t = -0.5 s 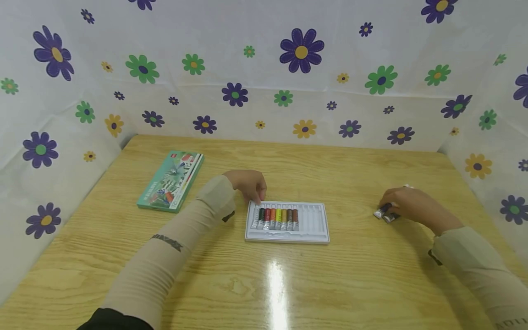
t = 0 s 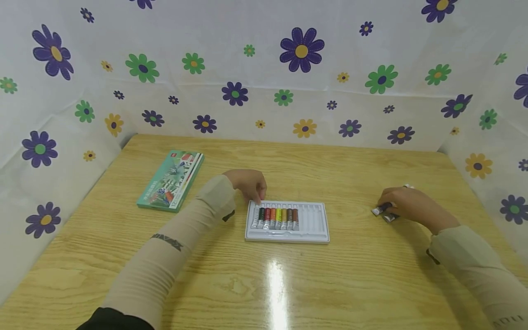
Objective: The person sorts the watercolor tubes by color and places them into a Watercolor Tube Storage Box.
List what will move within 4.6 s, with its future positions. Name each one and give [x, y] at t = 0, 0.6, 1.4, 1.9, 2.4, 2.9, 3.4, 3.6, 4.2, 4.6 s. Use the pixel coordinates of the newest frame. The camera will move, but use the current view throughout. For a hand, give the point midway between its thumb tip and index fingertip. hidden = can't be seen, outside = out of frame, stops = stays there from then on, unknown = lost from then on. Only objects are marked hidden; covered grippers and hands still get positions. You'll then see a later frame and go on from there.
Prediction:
bright blue paint tube: [382, 208] [383, 207] [358, 199] [321, 203] [300, 217] stops
right hand: [367, 207] [369, 205] [343, 201] [309, 202] [290, 213] [288, 215] [289, 211] [288, 211] [290, 217] [289, 216]

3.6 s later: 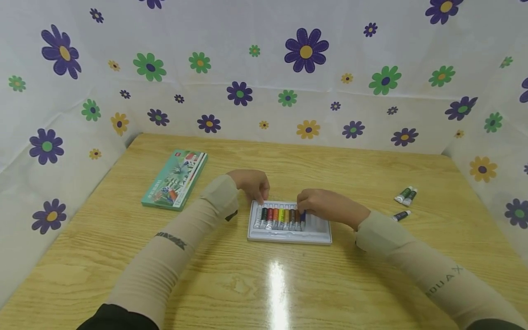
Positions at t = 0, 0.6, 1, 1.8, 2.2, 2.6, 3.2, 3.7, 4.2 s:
dark navy paint tube: [401, 215] [401, 215] [401, 215] [401, 215] [398, 215] [398, 214] [390, 208] [335, 203] [311, 217]
right hand: [291, 210] [293, 216] [292, 216] [364, 205] [380, 214] [381, 215] [372, 208] [322, 202] [298, 215]

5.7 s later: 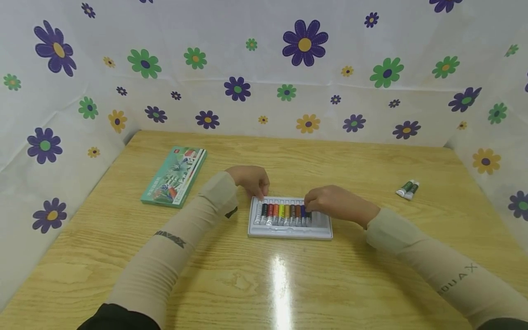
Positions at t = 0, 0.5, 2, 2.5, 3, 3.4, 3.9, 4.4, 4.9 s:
green paint tube: [406, 188] [406, 188] [404, 188] [403, 189] [394, 184] [352, 191] [317, 212] [315, 219] [315, 217]
left hand: [254, 197] [254, 196] [287, 195] [289, 196] [290, 196] [290, 197] [289, 196] [287, 196] [258, 196]
right hand: [298, 209] [297, 207] [385, 188] [385, 187] [379, 184] [339, 188] [307, 209] [304, 213] [303, 209]

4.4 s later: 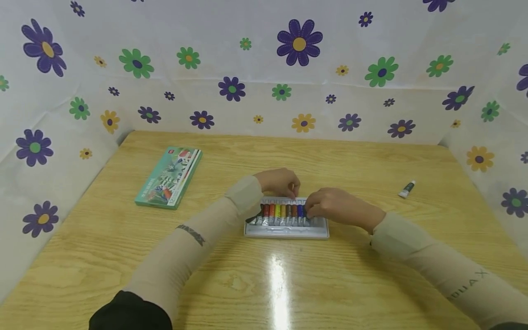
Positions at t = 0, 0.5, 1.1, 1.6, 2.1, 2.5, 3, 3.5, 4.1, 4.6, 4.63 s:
dark green paint tube: [408, 189] [408, 189] [408, 189] [408, 189] [408, 189] [408, 189] [408, 189] [408, 189] [405, 191] [386, 186] [383, 185]
left hand: [283, 196] [254, 196] stops
right hand: [299, 213] [298, 209] [299, 210] [300, 210] [300, 213] [300, 212] [339, 182] [385, 184] [389, 188] [372, 185] [368, 184]

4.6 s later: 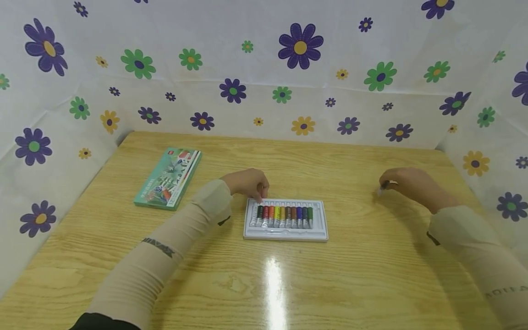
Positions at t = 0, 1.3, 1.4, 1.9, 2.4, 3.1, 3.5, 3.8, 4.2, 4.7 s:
dark green paint tube: [383, 187] [318, 213] stops
right hand: [367, 187] [306, 208] stops

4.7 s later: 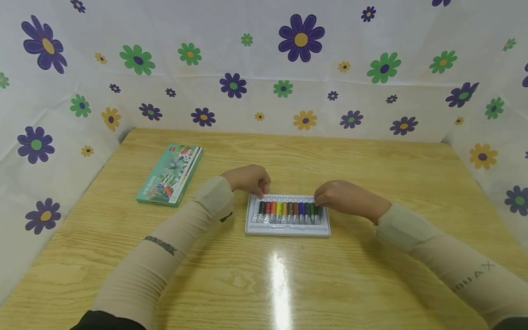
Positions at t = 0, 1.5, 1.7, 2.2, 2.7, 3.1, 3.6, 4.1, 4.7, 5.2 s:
right hand: [306, 204] [308, 212] [306, 208] [308, 206] [307, 205] [303, 202] [305, 204] [306, 203] [301, 210] [298, 217]

